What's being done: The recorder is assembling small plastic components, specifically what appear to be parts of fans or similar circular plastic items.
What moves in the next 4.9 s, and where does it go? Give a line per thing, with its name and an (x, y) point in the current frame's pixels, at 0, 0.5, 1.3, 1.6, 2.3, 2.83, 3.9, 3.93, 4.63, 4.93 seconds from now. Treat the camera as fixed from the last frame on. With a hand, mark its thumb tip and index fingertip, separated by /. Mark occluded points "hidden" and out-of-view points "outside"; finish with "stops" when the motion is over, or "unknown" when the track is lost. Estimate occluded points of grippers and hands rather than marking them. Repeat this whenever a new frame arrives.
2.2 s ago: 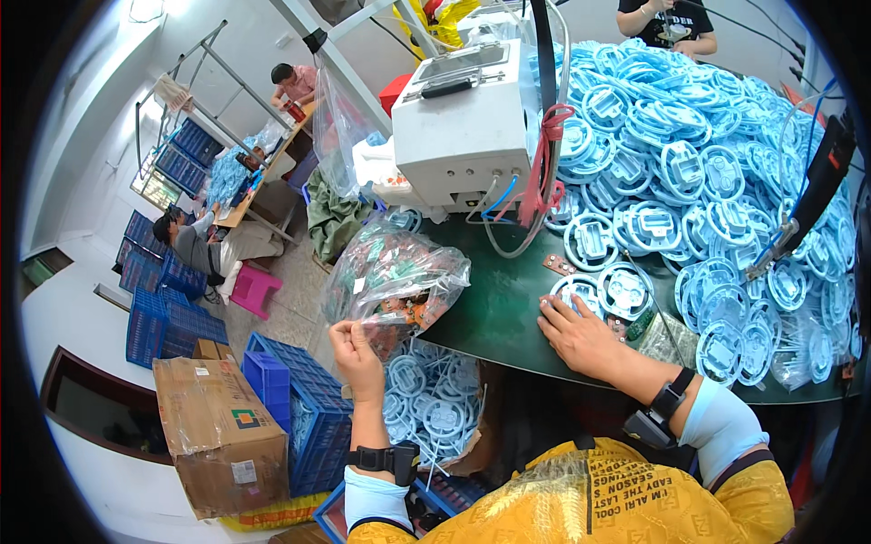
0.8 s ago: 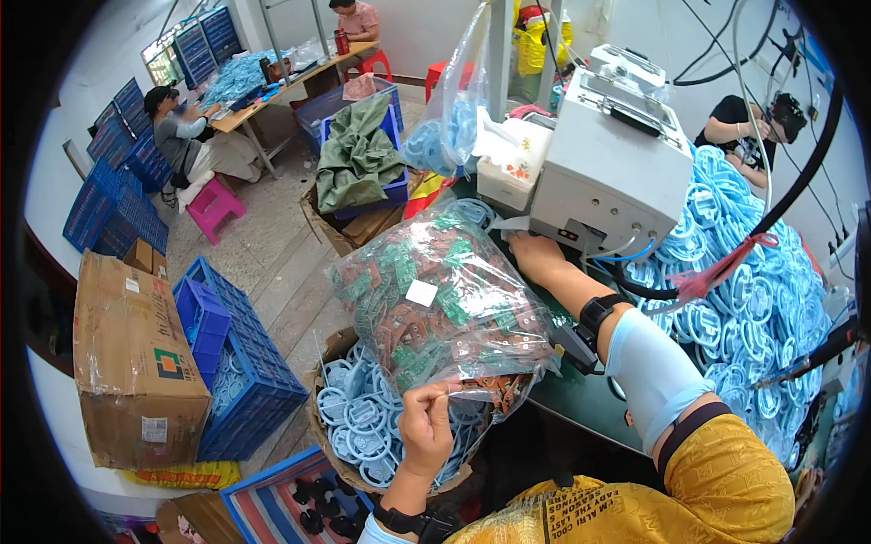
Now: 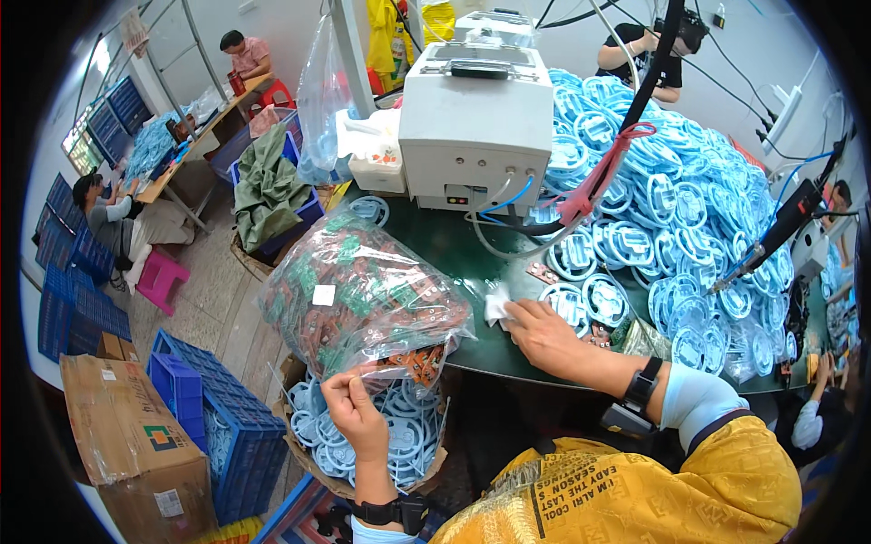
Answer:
clear plastic bag of circuit boards: (365, 302) (371, 298) (373, 298) (372, 300) (377, 300) (375, 302) (383, 299) (382, 301) (371, 274) (371, 269)
crumpled white tissue: (495, 303) (427, 217) (503, 238) (530, 246) (504, 311) (553, 251) (464, 246) (461, 257) (452, 219) (402, 216)
light blue plastic ring: (563, 309) (563, 309) (563, 309) (563, 309) (563, 309) (587, 323) (600, 297) stops
left hand: (354, 378)/(354, 377) (356, 382)/(353, 381) (356, 377)/(355, 377) (353, 375)/(353, 376) (346, 374)/(349, 376) (347, 374)/(349, 376) (420, 377)/(384, 352) (429, 380)/(388, 348) (346, 307)/(350, 315) (323, 292)/(327, 306)
right hand: (516, 338)/(512, 323) (436, 253)/(430, 236) (447, 254)/(473, 216) (500, 267)/(526, 235) (506, 364)/(508, 319) (531, 290)/(550, 255) (470, 296)/(466, 265) (471, 305)/(465, 273) (445, 269)/(452, 228) (405, 266)/(404, 232)

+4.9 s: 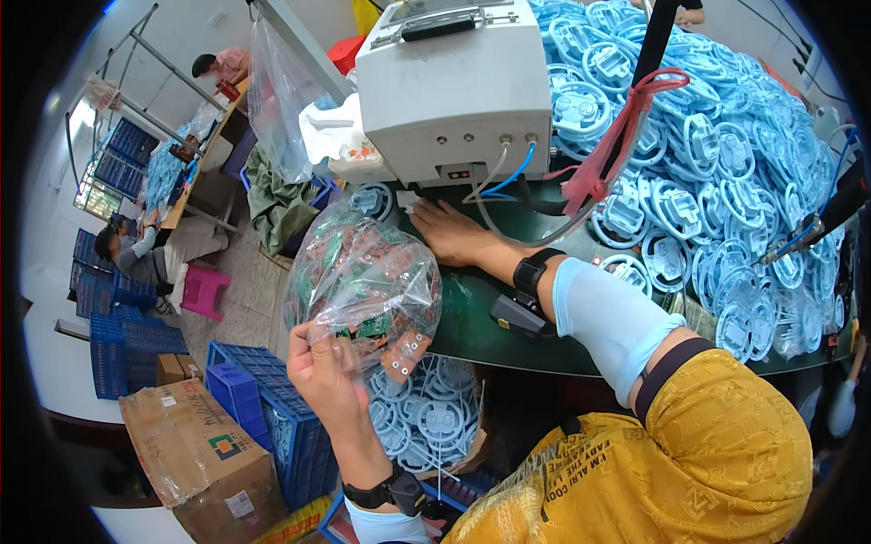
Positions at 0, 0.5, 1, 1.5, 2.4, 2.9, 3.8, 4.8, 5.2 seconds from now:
crumpled white tissue: (407, 200) (437, 210) (471, 223) (518, 219) (511, 273) (531, 273) (466, 325) (414, 199) (451, 235)
right hand: (420, 252)/(414, 215) (433, 354)/(414, 312) (464, 293)/(469, 241) (525, 271)/(522, 237) (546, 271)/(532, 250) (553, 282)/(549, 280) (493, 345)/(492, 338) (420, 253)/(404, 219) (427, 308)/(403, 283)

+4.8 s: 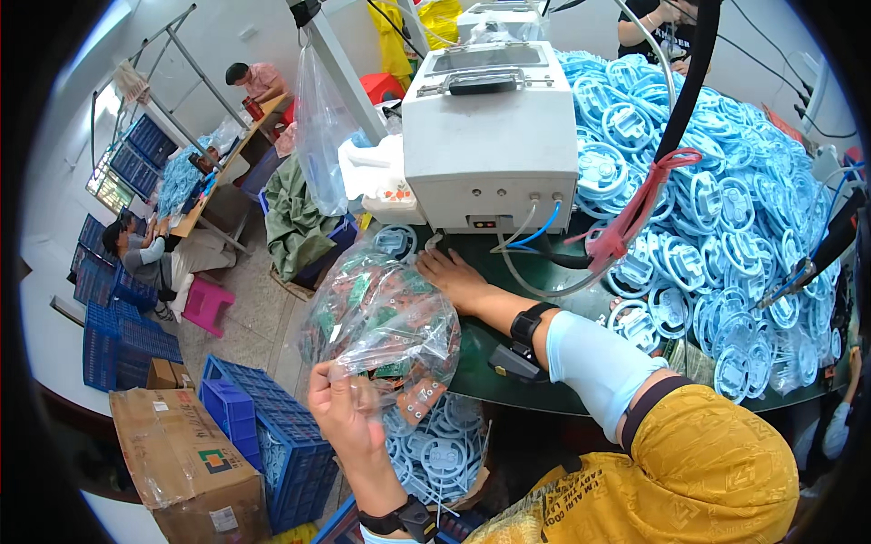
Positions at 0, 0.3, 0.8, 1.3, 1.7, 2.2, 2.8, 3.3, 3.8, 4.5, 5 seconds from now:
clear plastic bag of circuit boards: (380, 329) (377, 324) (375, 319) (401, 321) (401, 328) (406, 328) (400, 336) stops
crumpled white tissue: (433, 242) (468, 279) (531, 348) (550, 311) (563, 285) (531, 308) (538, 305) (488, 213) (508, 211) (506, 221) (504, 235)
left hand: (335, 366)/(341, 374) (333, 361)/(338, 367) (338, 361)/(342, 367) (416, 353)/(421, 361) (451, 367)/(454, 371) (468, 398)/(441, 371) (531, 300)/(536, 294) (489, 218)/(485, 214) (509, 208)/(511, 216) (507, 220)/(512, 224) (502, 230)/(508, 235)
right hand: (435, 294)/(423, 260) (439, 347)/(418, 321) (554, 391)/(539, 350) (519, 281)/(521, 245) (563, 317)/(572, 288) (541, 320)/(541, 313) (568, 343)/(559, 327) (693, 414)/(690, 397) (700, 431)/(699, 417) stops

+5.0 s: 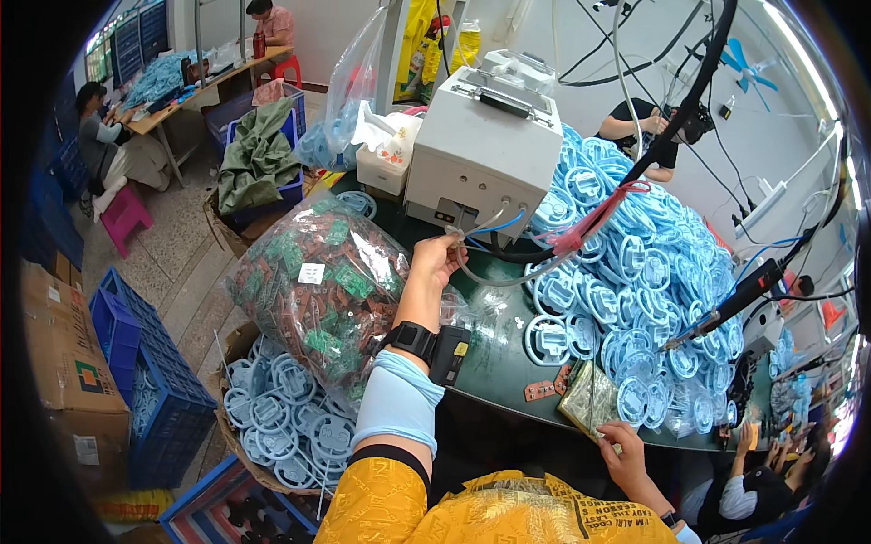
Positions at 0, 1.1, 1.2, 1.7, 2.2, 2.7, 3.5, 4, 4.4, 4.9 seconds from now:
clear plastic bag of circuit boards: (324, 288) (324, 288) (324, 288) (324, 288) (324, 288) (324, 288) (324, 288) (324, 288) (324, 288) (340, 303)
crumpled white tissue: (455, 235) (473, 258) (500, 256) (500, 315) (501, 370) (508, 372) (525, 339) (472, 278) (486, 289) (486, 289)
left hand: (455, 231)/(459, 237) (472, 254)/(480, 261) (501, 251)/(508, 256) (507, 322)/(501, 299) (494, 380)/(505, 362) (499, 378)/(508, 364) (513, 348)/(522, 340) (473, 295)/(472, 291) (464, 341)/(472, 311) (354, 340)/(328, 302)
right hand: (602, 443)/(601, 431) (621, 448)/(624, 438) (623, 450)/(626, 440) (626, 446)/(629, 437) (583, 403)/(587, 391) (520, 333)/(521, 331) (536, 333)/(540, 332) (554, 323)/(557, 313) (553, 377)/(557, 369) (502, 381)/(497, 358)

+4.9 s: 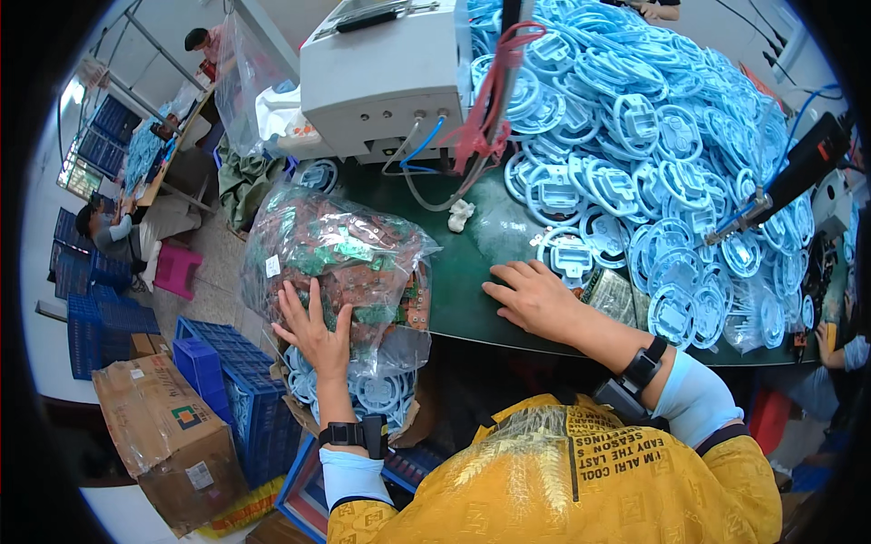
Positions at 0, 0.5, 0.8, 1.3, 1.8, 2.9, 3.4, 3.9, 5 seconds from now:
clear plastic bag of circuit boards: (338, 269) (336, 252) (335, 256) (358, 250) stops
handful of brown and green circuit boards: hidden hidden hidden hidden hidden hidden (424, 252) (430, 249) (475, 259)
left hand: (349, 304)/(313, 280) (349, 247)/(325, 237) (410, 264)/(404, 243) (444, 258)/(421, 226) (452, 270)/(447, 244) (448, 271)/(417, 245) (440, 271)/(422, 250) (445, 277)/(434, 251) (493, 287)/(471, 255)
right hand: (506, 311)/(492, 287) (514, 311)/(498, 288) (583, 312)/(579, 293) (678, 338)/(680, 328) (725, 334)/(728, 327) (817, 424)/(828, 412) unknown

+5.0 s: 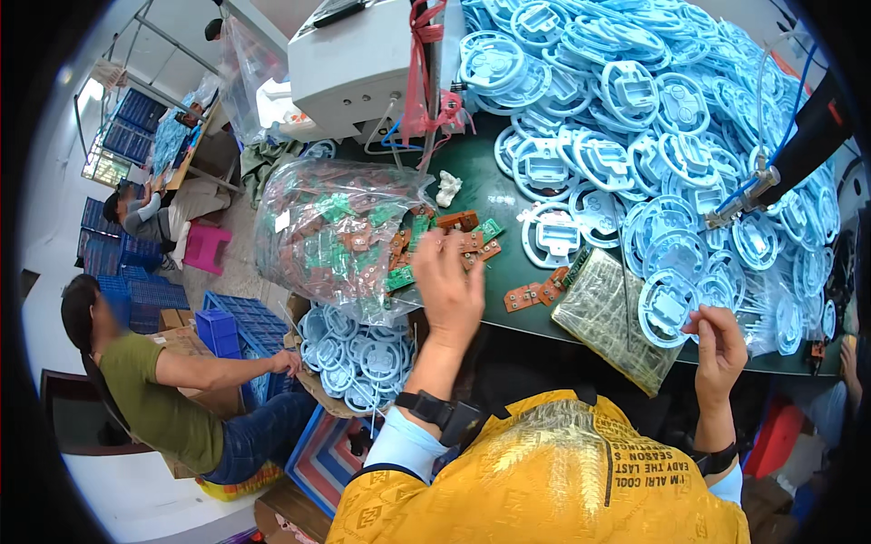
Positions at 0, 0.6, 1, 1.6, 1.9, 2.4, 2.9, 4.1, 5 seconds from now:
crumpled white tissue: (446, 189) (446, 189) (446, 189) (446, 189) (446, 189) (456, 201) (451, 255) (474, 221) (474, 221)
handful of brown and green circuit boards: (460, 237) (489, 242) (490, 243) (489, 249) (499, 239) stops
left hand: (477, 264)/(452, 232) (476, 245)/(452, 218) (477, 247)/(459, 218) (440, 241)/(421, 219) (521, 250)/(505, 219) (456, 227)/(464, 216) (447, 273)/(454, 265) (465, 184)/(458, 165) (597, 229)/(593, 243)
right hand: (702, 323)/(700, 309) (696, 331)/(695, 318) (682, 326)/(680, 314) (675, 321)/(674, 310) (673, 318)/(669, 306) (679, 322)/(677, 309) (676, 320)/(673, 308) (669, 349)/(681, 320) (682, 337)/(685, 315)

